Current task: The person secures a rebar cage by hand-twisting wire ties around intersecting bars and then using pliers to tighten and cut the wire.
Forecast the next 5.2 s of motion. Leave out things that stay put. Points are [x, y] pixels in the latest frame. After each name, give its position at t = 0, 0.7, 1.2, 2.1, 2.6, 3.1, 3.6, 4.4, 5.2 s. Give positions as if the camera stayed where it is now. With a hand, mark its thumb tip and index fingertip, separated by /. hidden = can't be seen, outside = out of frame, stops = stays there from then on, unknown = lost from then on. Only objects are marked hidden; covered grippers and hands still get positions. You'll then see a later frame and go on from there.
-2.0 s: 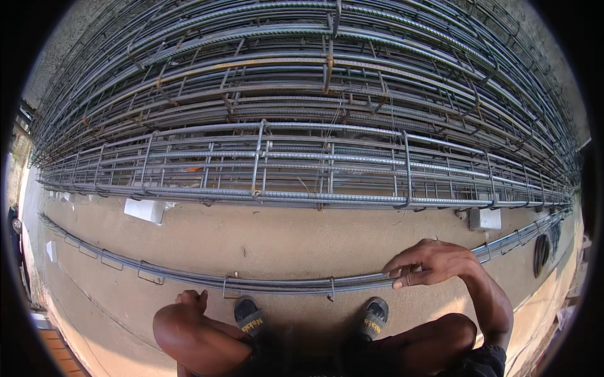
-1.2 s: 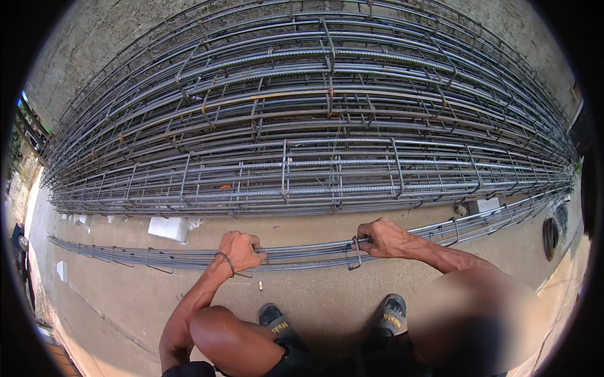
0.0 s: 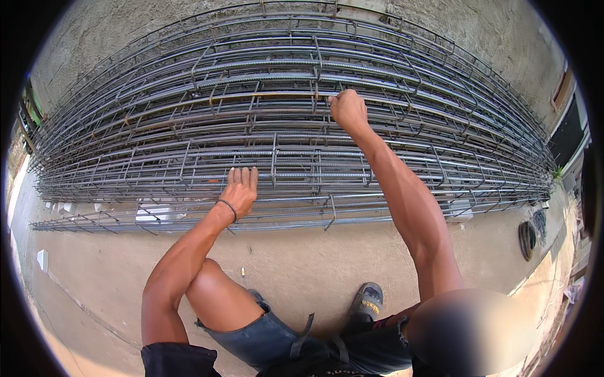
thin wire tie: [331, 99] [308, 243] [299, 252] [308, 206] [317, 202] [312, 195] [324, 207] [311, 184] [316, 192]
right hand: [327, 100]/[339, 103] [304, 252]/[309, 236] [289, 228]/[297, 202] [305, 202]/[303, 206] [311, 199]/[310, 201] [313, 187]/[318, 184] [333, 204]/[335, 191] [313, 175]/[317, 176] [324, 193]/[324, 192]

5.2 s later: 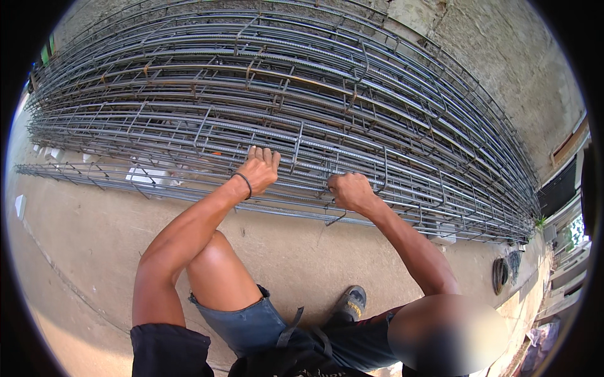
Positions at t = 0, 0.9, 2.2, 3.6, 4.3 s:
long narrow rebar cage: [316, 202] [308, 203] [328, 202] [321, 204] [319, 208]
thin wire tie: [328, 188] [322, 188] [330, 171] hidden hidden
left hand: [260, 174]/[272, 152] [262, 175]/[272, 153] [268, 181]/[285, 147] [300, 198]/[300, 191] [305, 184]/[302, 180]
right hand: [336, 190]/[335, 189] [332, 197]/[336, 195] [333, 177]/[323, 168] [316, 234]/[308, 217] [296, 236]/[298, 227]

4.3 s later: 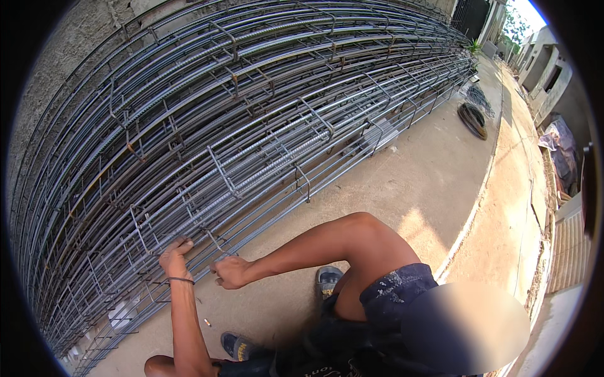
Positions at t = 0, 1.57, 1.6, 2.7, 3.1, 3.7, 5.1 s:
long narrow rebar cage: [212, 250] [219, 244] [219, 244] [172, 281] stops
thin wire tie: hidden hidden hidden outside [182, 375] hidden hidden
left hand: [186, 241]/[184, 237] [182, 238]/[170, 231] [183, 236]/[169, 229] outside [180, 369]/[175, 372] [170, 362]/[163, 354] unknown
right hand: [222, 283]/[220, 272] [221, 273]/[217, 270] [223, 273]/[219, 270] [268, 272]/[262, 266] [255, 282]/[249, 277] [343, 266]/[341, 249] outside

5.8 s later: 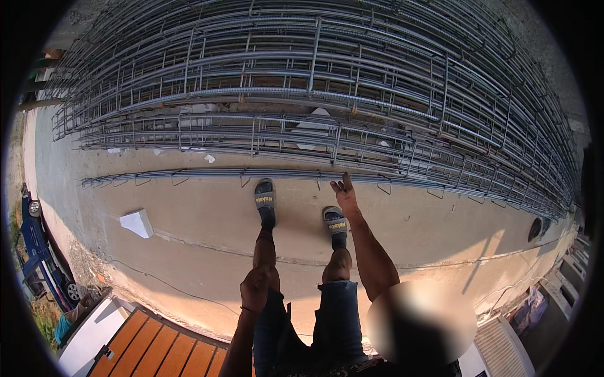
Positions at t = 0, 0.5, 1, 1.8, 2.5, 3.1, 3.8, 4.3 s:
long narrow rebar cage: [415, 184] [415, 184] [383, 179] [390, 182] [388, 180] [388, 177] stops
thin wire tie: hidden [343, 191] [336, 187] [334, 183] [332, 182] [331, 178] [333, 179] [331, 173]
left hand: [267, 274]/[267, 268] [244, 229]/[247, 224] [304, 180]/[294, 180] [300, 183]/[286, 185] [298, 181]/[284, 183] [299, 176]/[287, 178] stops
right hand: [331, 180]/[339, 171] [340, 199]/[335, 198] [335, 193]/[330, 192] [335, 181]/[336, 182] [334, 183]/[333, 182] [333, 179]/[329, 181] [335, 180]/[339, 179] [335, 173]/[335, 177]

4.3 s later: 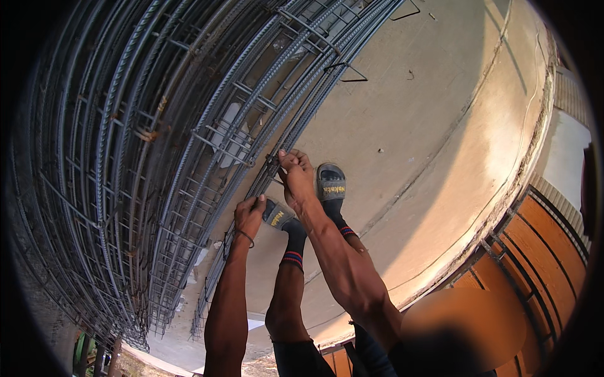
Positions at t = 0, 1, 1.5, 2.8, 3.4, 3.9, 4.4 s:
thin wire tie: [278, 156] [268, 162] [271, 151] [297, 147] [280, 154] [273, 164] [268, 168]
right hand: [280, 152]/[289, 151] [278, 187]/[275, 171] [269, 172]/[272, 152] [301, 142]/[306, 142] [287, 149]/[283, 147] [279, 173]/[282, 148] [267, 182]/[268, 174]

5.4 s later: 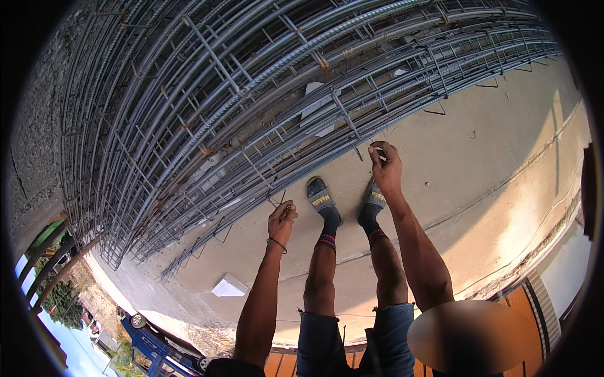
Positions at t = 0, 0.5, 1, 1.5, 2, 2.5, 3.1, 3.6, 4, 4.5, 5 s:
long narrow rebar cage: [420, 102] [420, 102] [420, 102] [420, 102] [420, 102] [420, 102] [420, 102] [420, 102] [420, 102] [420, 102] [227, 224]
left hand: [294, 206]/[292, 202] [239, 237]/[245, 230] [215, 186]/[207, 176] [205, 189]/[194, 186] [210, 184]/[198, 178] [209, 188]/[199, 174] [233, 302]/[237, 301] [196, 268]/[196, 263] [197, 280]/[198, 277] [190, 265]/[189, 262] [201, 255]/[200, 252]
right hand: [372, 148]/[373, 146] [328, 178]/[332, 177] [296, 134]/[286, 116] [299, 123]/[286, 102] [305, 111]/[303, 105] [318, 109]/[308, 84] [297, 223]/[300, 205] [271, 286]/[275, 277] [188, 249]/[184, 240] [192, 258]/[192, 254] [185, 265]/[184, 262]

